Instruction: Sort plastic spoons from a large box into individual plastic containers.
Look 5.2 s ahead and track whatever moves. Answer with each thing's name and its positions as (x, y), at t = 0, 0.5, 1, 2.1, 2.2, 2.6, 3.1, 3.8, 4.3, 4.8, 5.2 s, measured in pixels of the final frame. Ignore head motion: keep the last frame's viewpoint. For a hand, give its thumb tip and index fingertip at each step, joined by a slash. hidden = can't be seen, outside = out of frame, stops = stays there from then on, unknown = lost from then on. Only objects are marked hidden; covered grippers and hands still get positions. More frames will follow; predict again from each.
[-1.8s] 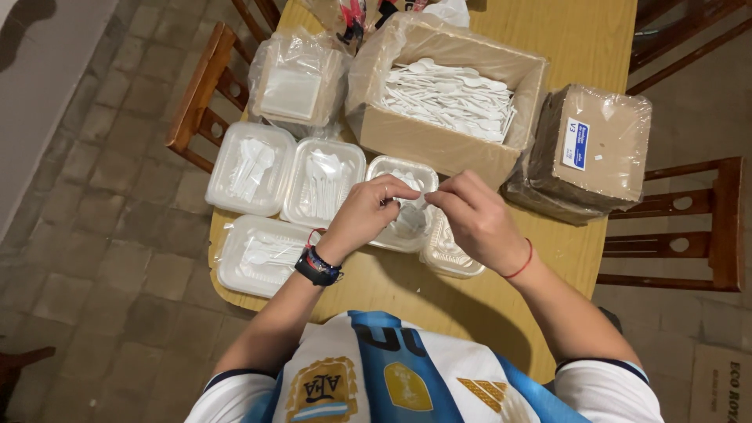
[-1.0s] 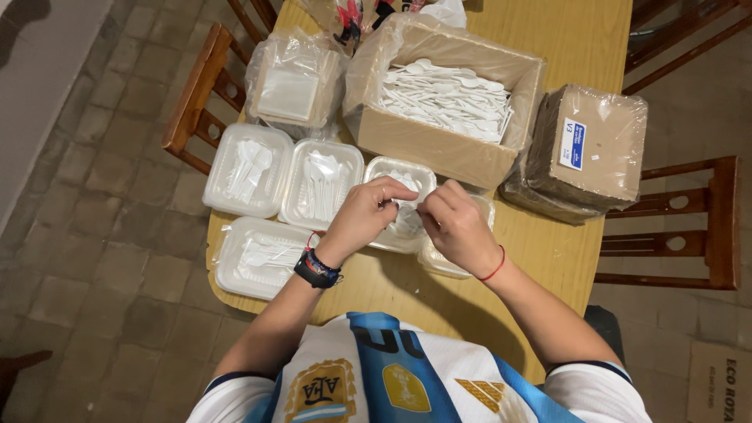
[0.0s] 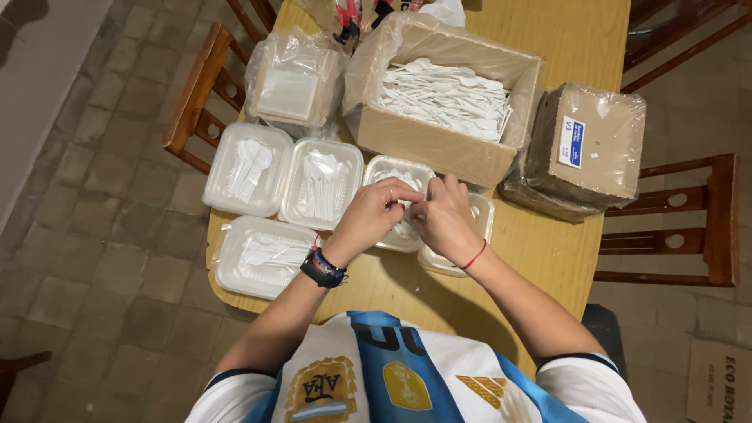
clear bag of white spoons: (404, 221) (406, 212) (409, 210) (408, 204) (408, 204) (403, 208) (405, 210) (407, 214) stops
white plastic spoon: hidden hidden hidden hidden hidden hidden (457, 161) (417, 203) (414, 203) hidden hidden
left hand: (396, 207)/(421, 197) (388, 202)/(412, 192) (394, 194)/(408, 197) (397, 184)/(401, 182) (393, 185)/(397, 186) (392, 189)/(405, 189) (394, 193)/(411, 184) (407, 193)/(412, 186) (399, 199)/(413, 186) stops
right hand: (415, 221)/(415, 217) (422, 233)/(439, 223) (488, 116)/(482, 117) (475, 112)/(477, 111) (477, 115)/(480, 112) (488, 115)/(488, 112) (478, 148)/(479, 147) (431, 196)/(435, 189) (427, 201)/(425, 194) (425, 220)/(417, 219) (424, 218)/(420, 221)

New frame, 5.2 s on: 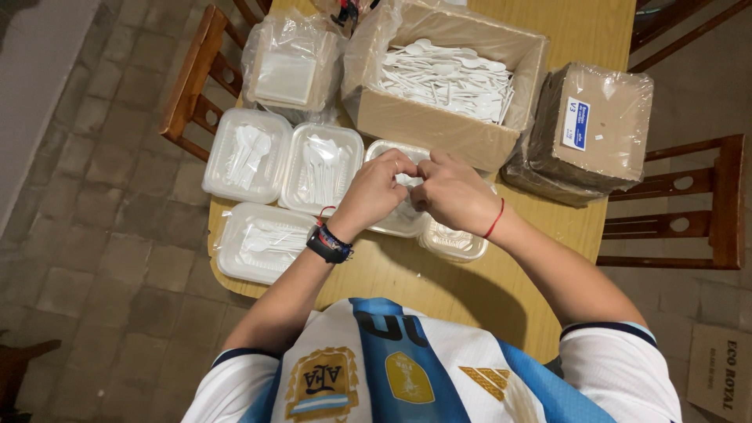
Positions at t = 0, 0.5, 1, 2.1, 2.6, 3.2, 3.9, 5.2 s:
white plastic spoon: hidden hidden hidden hidden (468, 65) (440, 174) (403, 176) hidden
right hand: (423, 206)/(420, 209) (417, 211)/(411, 185) (420, 212)/(412, 194) (454, 82)/(455, 77) (460, 65)/(459, 63) (464, 171)/(463, 163) (424, 184)/(416, 180) (403, 195)/(404, 188)

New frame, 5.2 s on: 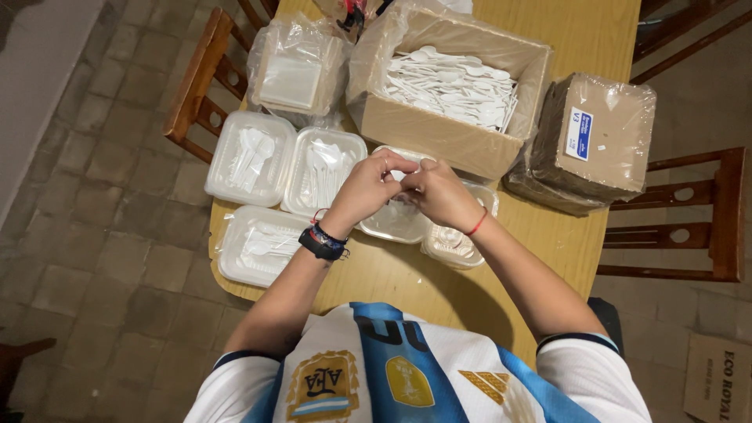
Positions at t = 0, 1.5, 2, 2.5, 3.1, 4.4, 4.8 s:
white plastic spoon: hidden hidden hidden hidden (446, 164) (419, 182) (410, 189)
right hand: (403, 198)/(405, 191) (410, 223)/(398, 204) (459, 89)/(455, 87) (467, 99)/(465, 97) (470, 149)/(475, 144) (423, 189)/(428, 185) (433, 199)/(419, 188)

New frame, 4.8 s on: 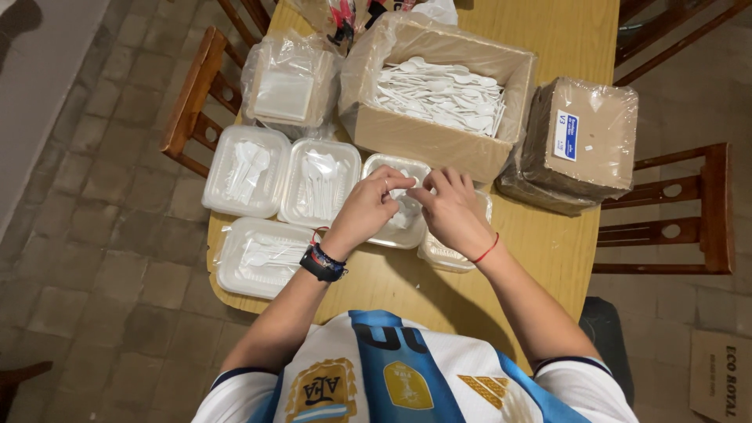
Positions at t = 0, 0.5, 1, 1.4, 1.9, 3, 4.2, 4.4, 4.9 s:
clear bag of white spoons: (402, 211) (403, 212) (410, 214) (427, 252) (513, 328) (479, 179) (475, 212) (474, 207) (474, 215)
clear plastic container: (455, 230) (455, 230) (455, 230) (455, 230) (455, 230) (455, 230) (455, 230) (455, 230) (466, 220)
left hand: (391, 203)/(414, 182) (388, 202)/(412, 185) (390, 214)/(389, 214) (419, 208)/(425, 187) (449, 159)/(438, 137) (459, 138)/(462, 79) (472, 156)/(464, 157) (470, 157)/(464, 158) (459, 166)/(457, 163)
right hand: (426, 204)/(412, 194) (431, 213)/(423, 204) (423, 230)/(427, 213) (439, 201)/(432, 185) (527, 170)/(523, 154) (524, 149)/(532, 119) (463, 232)/(466, 220) (461, 231)/(459, 225) (468, 240)/(467, 235)

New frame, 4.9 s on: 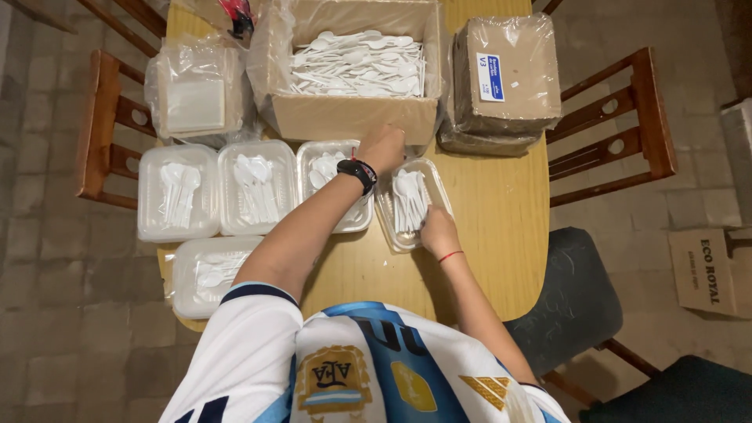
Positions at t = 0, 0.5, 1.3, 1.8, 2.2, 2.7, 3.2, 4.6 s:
clear bag of white spoons: (410, 201) (414, 210) (438, 218) (416, 225) stops
clear plastic container: (414, 204) (415, 211) (452, 215) (446, 221) stops
stack of clear plastic bags: (195, 106) (195, 106) (195, 106) (195, 106) (195, 106) (198, 117) (203, 161) (209, 295)
left hand: (397, 152)/(394, 149) (401, 239)/(404, 227) (328, 273)/(334, 258) (252, 243)/(256, 229) (213, 132)/(180, 124) (212, 129)/(185, 119) (233, 187)/(207, 187) (257, 257)/(264, 247)
right hand: (428, 221)/(426, 216) (446, 218)/(451, 215) (461, 223)/(476, 208) (371, 221)/(379, 199) (388, 252)/(391, 235) (388, 256)/(390, 238) (361, 224)/(360, 217) (321, 241)/(296, 241)

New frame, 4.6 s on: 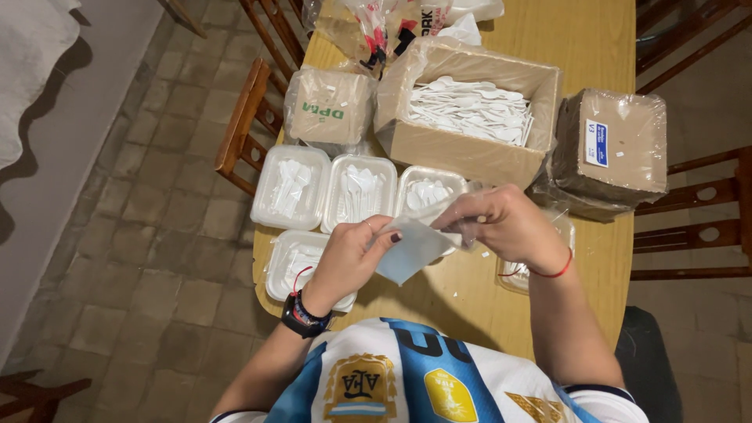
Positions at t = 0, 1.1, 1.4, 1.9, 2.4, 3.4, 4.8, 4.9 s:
stack of clear plastic bags: (414, 244) (421, 252) (421, 254) (350, 140) (317, 111) stops
single clear plastic bag: hidden hidden hidden hidden (440, 229) (443, 190) (453, 190) (451, 187)
left hand: (396, 233)/(399, 227) (407, 230)/(405, 223) (406, 231)/(402, 224) (313, 123)/(323, 128) (297, 92)/(293, 98) (438, 175)/(440, 172) (415, 189)/(418, 182) (414, 187)/(418, 179)
right hand: (461, 232)/(439, 226) (435, 230)/(438, 227) (441, 225)/(436, 220) (497, 194)/(496, 180) (460, 230)/(459, 219) (461, 190)/(465, 184) (500, 173)/(501, 156) (487, 177)/(488, 162)

